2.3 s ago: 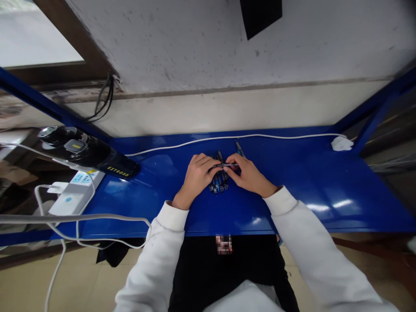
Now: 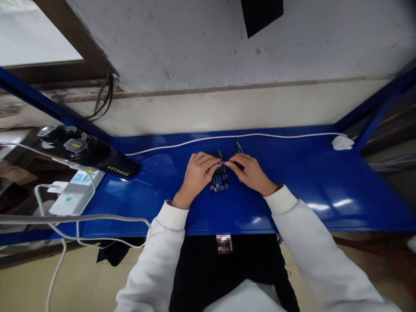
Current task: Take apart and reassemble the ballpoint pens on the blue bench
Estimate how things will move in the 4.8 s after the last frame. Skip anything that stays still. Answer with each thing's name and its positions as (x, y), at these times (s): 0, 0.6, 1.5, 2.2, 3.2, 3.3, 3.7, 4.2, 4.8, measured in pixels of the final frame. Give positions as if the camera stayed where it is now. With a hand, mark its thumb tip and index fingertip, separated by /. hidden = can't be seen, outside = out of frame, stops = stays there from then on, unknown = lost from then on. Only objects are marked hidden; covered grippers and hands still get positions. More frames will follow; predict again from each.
dark ballpoint pen: (223, 162) (224, 161) (223, 155) (225, 158) (228, 156) stops
left hand: (221, 165)/(222, 162) (220, 164)/(221, 161) (217, 159)/(217, 158) (219, 161)/(219, 159) (222, 160)/(221, 158) (222, 158)/(222, 157) stops
right hand: (227, 164)/(229, 168) (229, 162)/(228, 162) (235, 152)/(238, 155) (235, 154)/(237, 165) (234, 155)/(234, 156) (235, 156)/(233, 151) (237, 153)/(234, 157) (230, 158)/(228, 159) (228, 158)/(228, 156)

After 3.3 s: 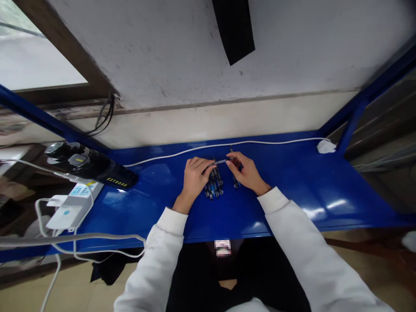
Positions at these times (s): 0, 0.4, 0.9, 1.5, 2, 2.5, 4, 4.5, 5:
right hand: (227, 162)/(226, 158) (230, 160)/(227, 163) (223, 165)/(221, 166) (222, 165)/(221, 163) (222, 165)/(222, 167) (225, 163)/(221, 162) (223, 165)/(221, 166) (221, 166)/(222, 168) (222, 166)/(219, 166)

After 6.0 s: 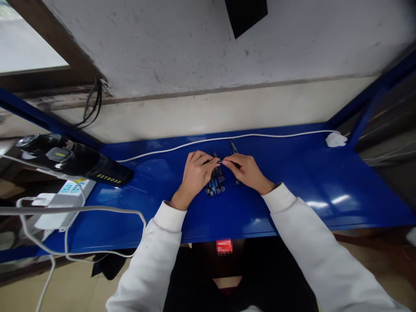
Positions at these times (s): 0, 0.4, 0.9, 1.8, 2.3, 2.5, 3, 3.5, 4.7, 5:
dark ballpoint pen: (221, 161) (222, 162) (242, 140) (260, 156) (268, 151) (267, 152) (268, 152) (263, 152) (242, 151) (241, 153)
left hand: (219, 164)/(222, 161) (218, 164)/(222, 161) (208, 152)/(203, 142) (214, 156)/(214, 155) (215, 157)/(215, 157) (215, 157)/(215, 157) (215, 157)/(215, 158) (215, 157)/(215, 158) (210, 155)/(211, 157) (211, 156)/(212, 158)
right hand: (223, 162)/(221, 165) (224, 161)/(226, 169) (241, 145)/(241, 154) (236, 148)/(228, 154) (249, 138)/(241, 158) (253, 136)/(238, 154) (247, 141)/(240, 159) (242, 142)/(236, 159) (234, 157)/(242, 156) (233, 157)/(242, 160)

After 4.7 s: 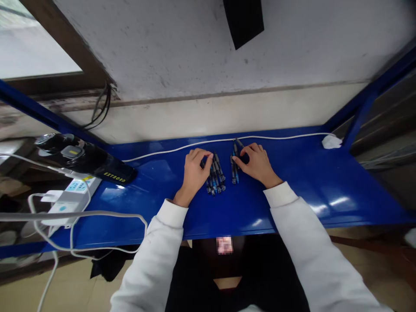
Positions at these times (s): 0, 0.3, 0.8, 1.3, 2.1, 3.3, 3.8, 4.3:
dark ballpoint pen: hidden hidden hidden hidden (207, 180) (204, 179) (200, 171) (202, 155)
left hand: (211, 155)/(212, 157) (213, 156)/(213, 158) (208, 154)/(209, 156) (196, 150)/(197, 152) (211, 162)/(210, 161) (204, 165)/(207, 158) (205, 167)/(206, 159) (194, 149)/(191, 151)
right hand: (234, 158)/(242, 157) (234, 157)/(242, 160) (237, 161)/(244, 167) (236, 164)/(242, 165) (233, 161)/(234, 154) (236, 155)/(237, 158) stops

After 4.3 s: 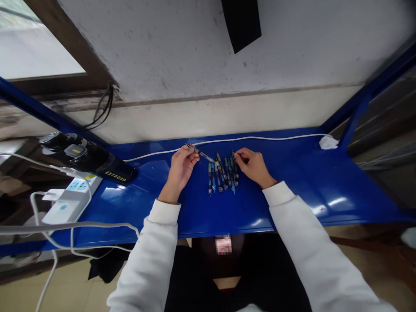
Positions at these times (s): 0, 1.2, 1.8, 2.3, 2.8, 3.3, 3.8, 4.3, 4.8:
dark ballpoint pen: (202, 154) (242, 149) (235, 160) (236, 167) (238, 167) stops
left hand: (194, 149)/(191, 150) (200, 150)/(200, 152) (213, 162)/(212, 161) (212, 163)/(214, 163) (213, 163)/(215, 161) (184, 142)/(188, 152) (184, 146)/(184, 153) stops
right hand: (235, 155)/(236, 158) (244, 148)/(248, 151) (235, 168)/(233, 164) (235, 169)/(238, 170) (232, 159)/(244, 168) (270, 133)/(263, 151) (264, 132)/(266, 151) (267, 131)/(265, 151) (257, 137)/(252, 148)

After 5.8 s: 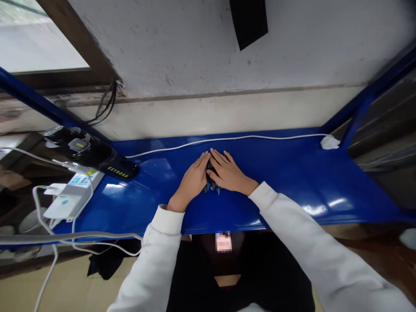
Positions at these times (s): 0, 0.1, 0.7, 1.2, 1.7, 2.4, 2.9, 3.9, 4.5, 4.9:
dark ballpoint pen: hidden hidden hidden hidden hidden (194, 175) (191, 166) (217, 148) (214, 149) (218, 150)
left hand: (204, 170)/(213, 153) (201, 169)/(208, 152) (202, 164)/(205, 158) (202, 167)/(202, 165) (200, 168)/(200, 164) (197, 164)/(195, 161) (190, 154)/(189, 152) (211, 134)/(218, 134) (208, 137)/(213, 143) (213, 139)/(213, 147)
right hand: (208, 172)/(206, 154) (204, 171)/(202, 153) (207, 169)/(205, 152) (207, 172)/(204, 153) (206, 173)/(207, 154) (211, 164)/(207, 160) (230, 139)/(232, 147) (221, 146)/(221, 157) (217, 147)/(221, 160) (220, 149)/(220, 160)

